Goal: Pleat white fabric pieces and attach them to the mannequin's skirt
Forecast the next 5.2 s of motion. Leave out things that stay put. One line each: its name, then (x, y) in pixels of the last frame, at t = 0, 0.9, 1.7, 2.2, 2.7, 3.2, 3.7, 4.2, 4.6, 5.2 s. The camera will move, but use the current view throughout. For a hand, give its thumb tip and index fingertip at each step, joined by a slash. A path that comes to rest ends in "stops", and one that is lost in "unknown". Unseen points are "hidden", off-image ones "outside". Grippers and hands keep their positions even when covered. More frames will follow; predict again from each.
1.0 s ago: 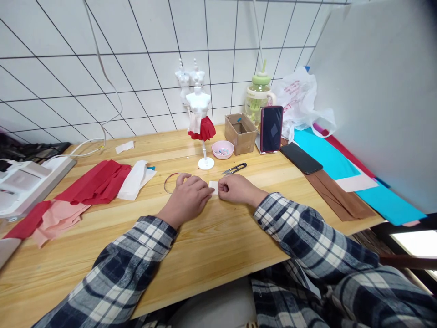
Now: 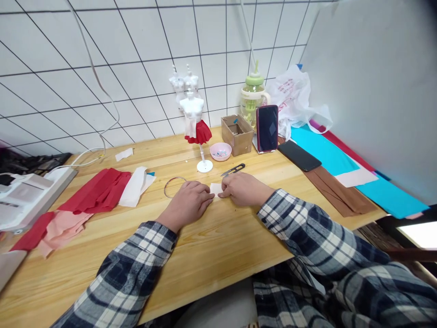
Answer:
small white fabric piece: (216, 190) (212, 191) (208, 203) (208, 200) (208, 199) (209, 200) (210, 198) (210, 198) stops
black thread snips: (234, 169) (234, 169) (234, 169) (234, 169) (234, 169) (234, 169) (234, 169) (229, 173) (224, 171) (213, 194)
left hand: (212, 200)/(214, 199) (208, 196)/(210, 197) (205, 193)/(204, 189) (203, 194)/(204, 195) (201, 195)/(203, 195) (200, 197)/(205, 200) (204, 198)/(205, 197) (206, 197)/(209, 199) (206, 195)/(208, 197) (202, 192)/(204, 193)
right hand: (225, 194)/(222, 196) (217, 200)/(217, 195) (213, 192)/(211, 193) (212, 193)/(208, 191) (213, 192)/(213, 193) (217, 194)/(218, 196) (221, 194)/(215, 195) (232, 177)/(223, 167) (226, 173)/(226, 172) (216, 198)/(215, 190)

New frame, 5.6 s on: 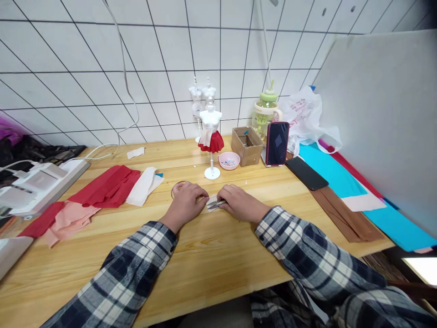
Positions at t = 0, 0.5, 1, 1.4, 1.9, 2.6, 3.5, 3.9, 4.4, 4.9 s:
thin tape roll: (182, 190) (183, 191) (184, 179) (205, 184) (203, 183) (206, 182) (180, 172) stops
left hand: (208, 197)/(207, 200) (186, 194)/(182, 191) (187, 186)/(186, 191) (206, 190)/(207, 188) (209, 194)/(208, 189) (210, 194)/(211, 188) (196, 184)/(179, 165) (197, 183)/(179, 165) (195, 177)/(178, 164) (191, 178)/(176, 165)
right hand: (220, 205)/(220, 202) (225, 195)/(231, 198) (226, 190)/(229, 193) (214, 188)/(203, 173) (211, 194)/(206, 182) (210, 191)/(211, 187) (238, 170)/(236, 173) stops

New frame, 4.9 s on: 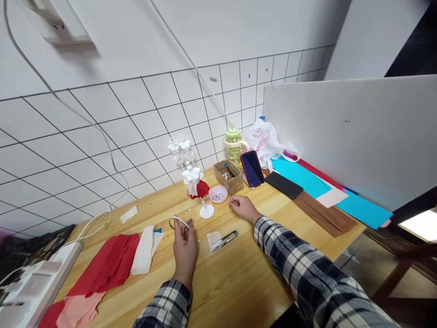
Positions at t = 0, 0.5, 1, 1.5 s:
thin tape roll: (180, 225) (184, 221) (187, 221) (189, 222)
left hand: (192, 226)/(176, 217) (199, 231)/(185, 215) (205, 227)/(195, 213) (207, 230)/(199, 214)

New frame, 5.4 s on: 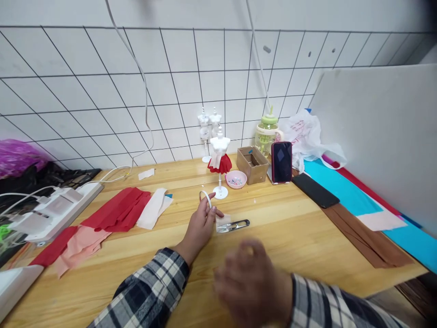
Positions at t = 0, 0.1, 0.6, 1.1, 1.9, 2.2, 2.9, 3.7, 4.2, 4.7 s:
thin tape roll: (206, 200) (210, 201) (212, 203) (211, 204) (212, 204) (213, 203) (212, 204) (209, 204) (209, 205) (212, 209)
left hand: (216, 208)/(216, 196) (218, 209)/(218, 195) (221, 215)/(227, 204) (220, 215)/(225, 208) (220, 215)/(224, 213) (221, 214)/(224, 213) (222, 213)/(224, 211) (218, 212)/(219, 219) (215, 212)/(218, 216) (217, 214)/(215, 225)

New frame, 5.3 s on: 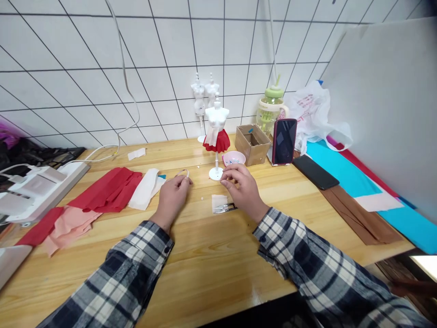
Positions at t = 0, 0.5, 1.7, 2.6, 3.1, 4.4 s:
left hand: (188, 180)/(192, 187) (196, 184)/(191, 190) (215, 195)/(214, 199) (212, 193)/(215, 191) stops
right hand: (223, 180)/(221, 182) (220, 183)/(219, 184) (214, 193)/(215, 193) (217, 189)/(214, 189) (218, 188)/(216, 189) (220, 187)/(218, 188)

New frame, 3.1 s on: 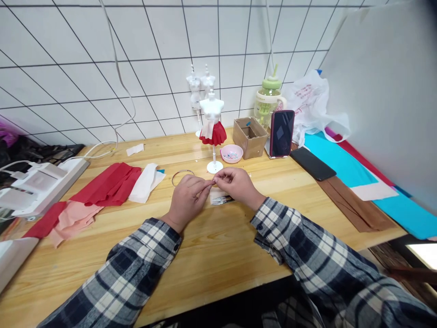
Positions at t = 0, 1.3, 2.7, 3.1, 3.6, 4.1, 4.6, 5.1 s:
right hand: (215, 181)/(213, 182) (217, 180)/(215, 181) (211, 181)/(210, 180) (214, 179)/(214, 180) (226, 168)/(230, 169) (262, 112)/(260, 104) (260, 133)/(257, 129) (246, 157)/(244, 150)

